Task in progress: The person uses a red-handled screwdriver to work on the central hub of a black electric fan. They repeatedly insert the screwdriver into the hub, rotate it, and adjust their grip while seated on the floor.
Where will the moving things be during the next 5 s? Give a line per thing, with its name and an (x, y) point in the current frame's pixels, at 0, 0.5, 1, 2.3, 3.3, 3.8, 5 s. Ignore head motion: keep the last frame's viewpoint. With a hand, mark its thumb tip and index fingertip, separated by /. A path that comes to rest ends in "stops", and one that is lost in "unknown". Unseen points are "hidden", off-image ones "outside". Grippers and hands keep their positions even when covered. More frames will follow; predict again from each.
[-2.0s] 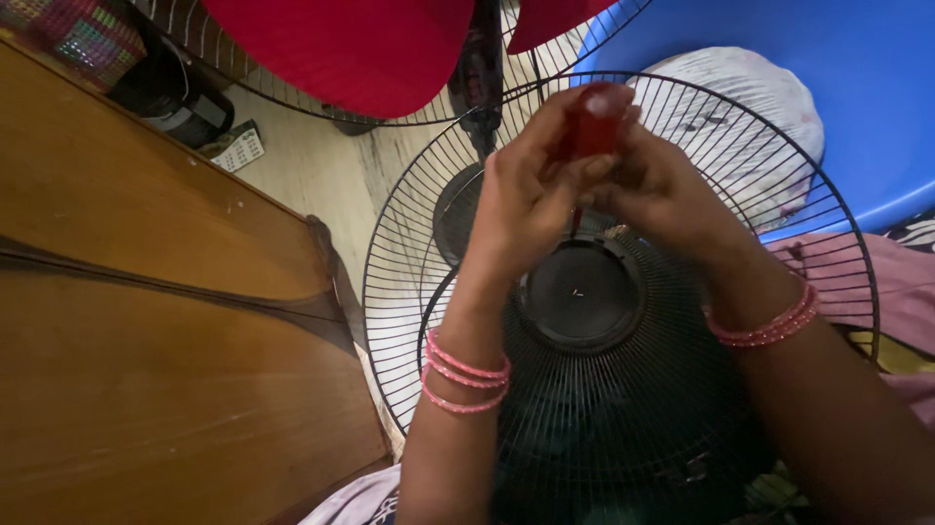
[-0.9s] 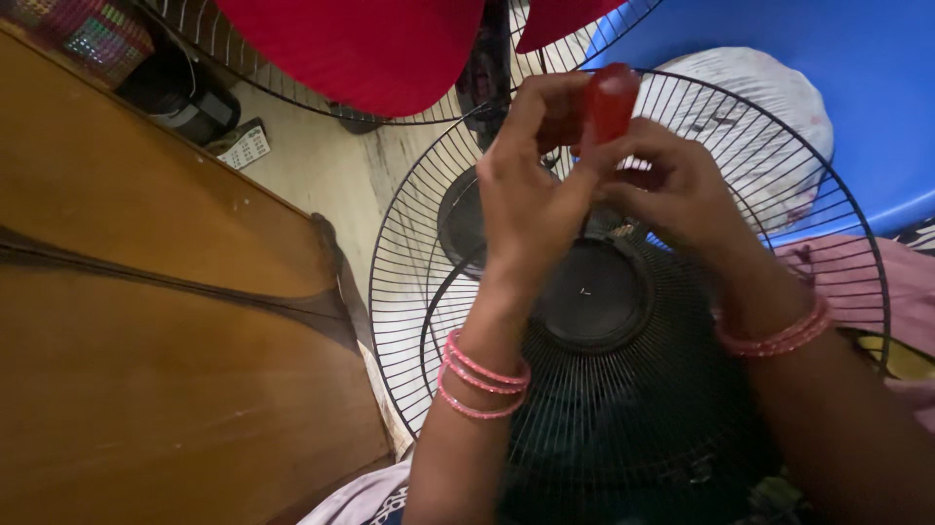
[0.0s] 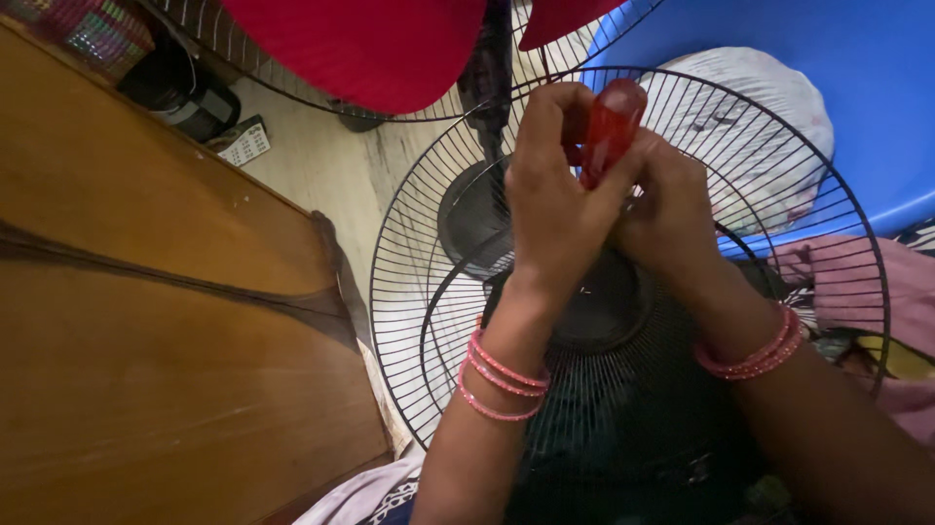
red-handled screwdriver: (603, 150) (616, 149) (619, 149) (619, 144) (624, 149) stops
left hand: (644, 142)/(585, 102) (621, 174)/(609, 101) (648, 167)/(616, 112) (618, 174)/(608, 104) (632, 179)/(615, 119) (630, 189)/(623, 121) (632, 196)/(626, 123)
right hand: (588, 199)/(598, 158) (593, 203)/(591, 178) (599, 194)/(599, 160) (596, 203)/(589, 183) (593, 223)/(583, 205) (592, 216)/(596, 203) (587, 215)/(587, 195)

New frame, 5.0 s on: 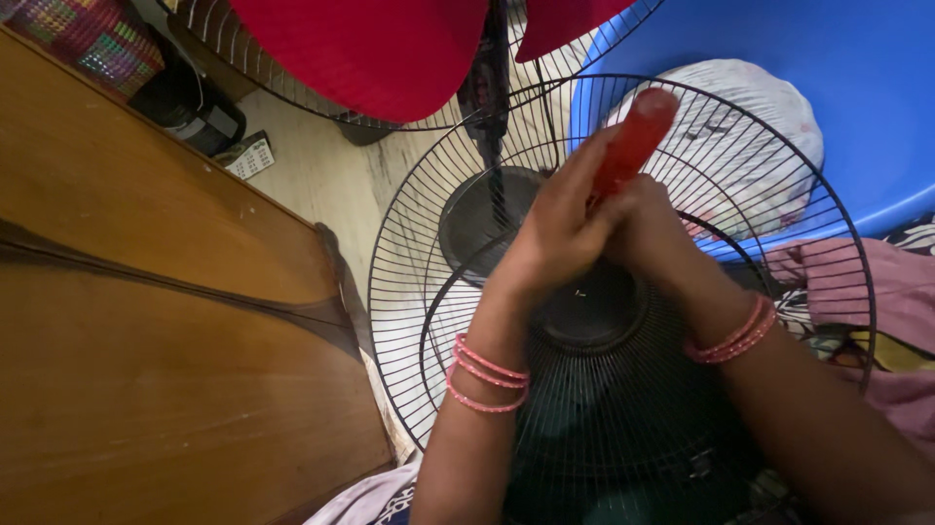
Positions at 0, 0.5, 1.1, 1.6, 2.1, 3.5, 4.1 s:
red-handled screwdriver: (624, 157) (589, 163) (586, 176) (582, 172) (624, 172) (605, 153) (588, 201)
left hand: (629, 197)/(621, 127) (627, 187)/(595, 138) (637, 197)/(596, 147) (632, 188)/(598, 136) (568, 207)/(573, 189) (568, 244)/(567, 229) (562, 251)/(563, 236)
right hand: (586, 218)/(586, 199) (579, 214)/(575, 200) (575, 218)/(570, 202) (575, 222)/(572, 207) (587, 226)/(578, 213) (605, 214)/(594, 216) (609, 255)/(609, 239)

